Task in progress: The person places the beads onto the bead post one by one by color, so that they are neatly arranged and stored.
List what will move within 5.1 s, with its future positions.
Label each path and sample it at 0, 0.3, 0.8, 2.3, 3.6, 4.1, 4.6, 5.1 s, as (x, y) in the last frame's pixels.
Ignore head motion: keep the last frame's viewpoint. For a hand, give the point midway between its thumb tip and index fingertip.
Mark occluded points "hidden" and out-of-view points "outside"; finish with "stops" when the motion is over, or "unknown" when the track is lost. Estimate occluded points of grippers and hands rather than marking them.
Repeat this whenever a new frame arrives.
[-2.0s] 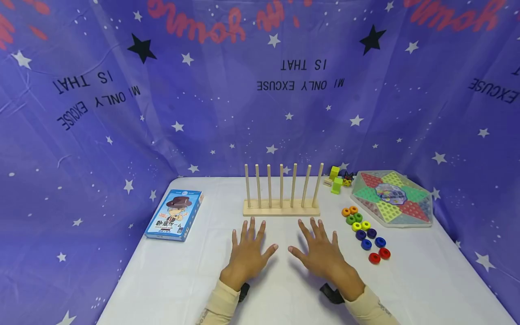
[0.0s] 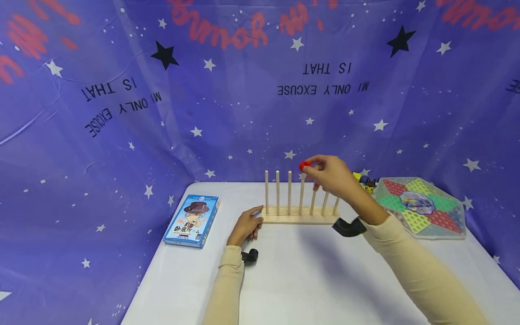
red bead: (305, 166) (270, 166) (266, 168) (267, 212) stops
red bead: (401, 270) (401, 270) (401, 270) (401, 270) (399, 249) (338, 175) (270, 167) (267, 168)
right hand: (304, 169) (268, 168) (263, 171) (405, 235) (398, 250) (337, 178) (269, 169) (265, 170)

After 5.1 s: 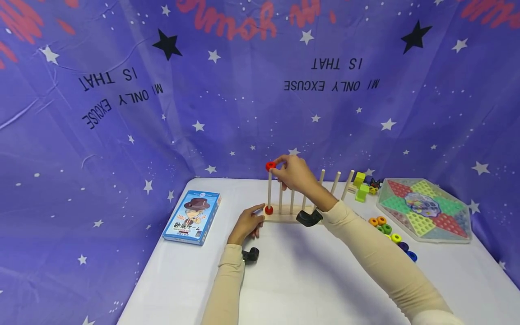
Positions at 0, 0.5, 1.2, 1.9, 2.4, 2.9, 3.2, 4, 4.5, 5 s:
red bead: (271, 166) (270, 207) stops
blue bead: (412, 256) (412, 256) (412, 256) (411, 256) (411, 256) (415, 226) (380, 183) (282, 167) (281, 169) (281, 211)
right hand: (270, 168) (275, 162) (409, 197) (414, 254) (413, 258) (416, 226) (379, 185) (282, 170) (281, 170) (305, 158)

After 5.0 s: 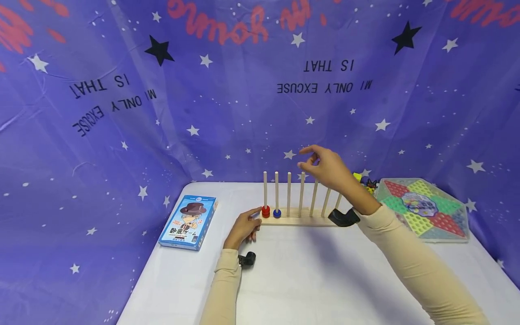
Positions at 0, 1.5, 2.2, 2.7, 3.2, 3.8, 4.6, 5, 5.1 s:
blue bead: hidden (395, 259) (399, 244) (348, 179) (284, 166) (277, 169) (277, 209) stops
right hand: (298, 160) (397, 260) (397, 243) (346, 181) (281, 168) (275, 173) (316, 161) (392, 201) (399, 212)

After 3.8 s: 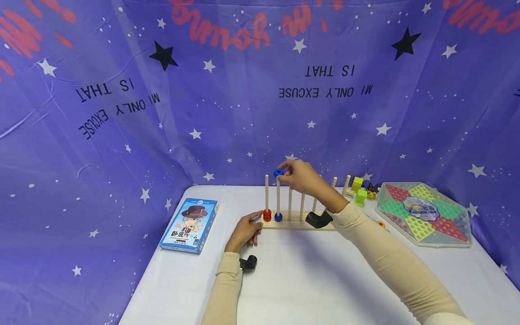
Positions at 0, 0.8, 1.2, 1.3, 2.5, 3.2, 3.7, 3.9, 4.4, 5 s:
blue bead: (279, 172) (278, 213) stops
dark purple bead: (402, 251) (402, 251) (402, 251) (402, 251) (389, 210) (311, 170) (292, 173) (289, 217) stops
right hand: (276, 176) (317, 164) (393, 204) (400, 215) (387, 210) (308, 172) (287, 176) (288, 173) (335, 164) (400, 232)

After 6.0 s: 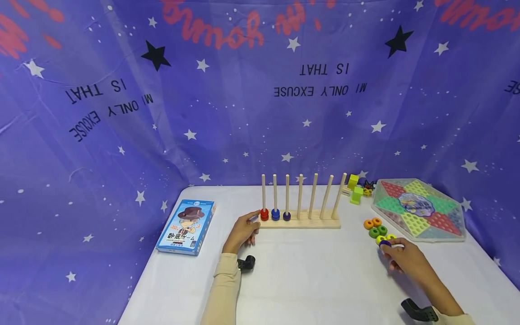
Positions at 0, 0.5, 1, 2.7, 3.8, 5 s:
dark purple bead: (385, 245) (351, 188) (293, 170) (286, 212) stops
yellow bead: (391, 237) (391, 237) (391, 237) (391, 237) (394, 236) (314, 166)
right hand: (384, 244) (350, 188) (290, 170) (388, 212) (394, 238) (315, 167)

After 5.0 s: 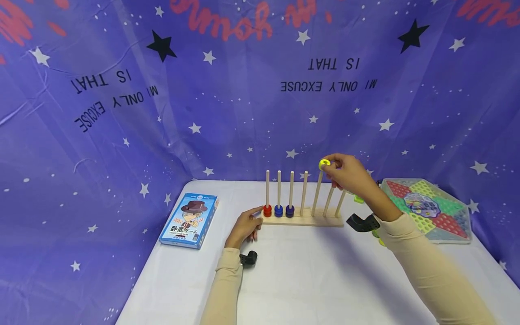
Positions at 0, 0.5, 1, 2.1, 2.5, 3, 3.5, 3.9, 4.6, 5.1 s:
yellow bead: (324, 164) (306, 169) (310, 215) stops
yellow bead: (382, 242) (382, 242) (382, 242) (382, 242) (382, 242) (385, 240) (385, 239) (383, 216) (332, 165) (308, 169)
right hand: (321, 165) (304, 170) (302, 169) (391, 205) (390, 232) (386, 240) (386, 240) (380, 215) (330, 166) (306, 171)

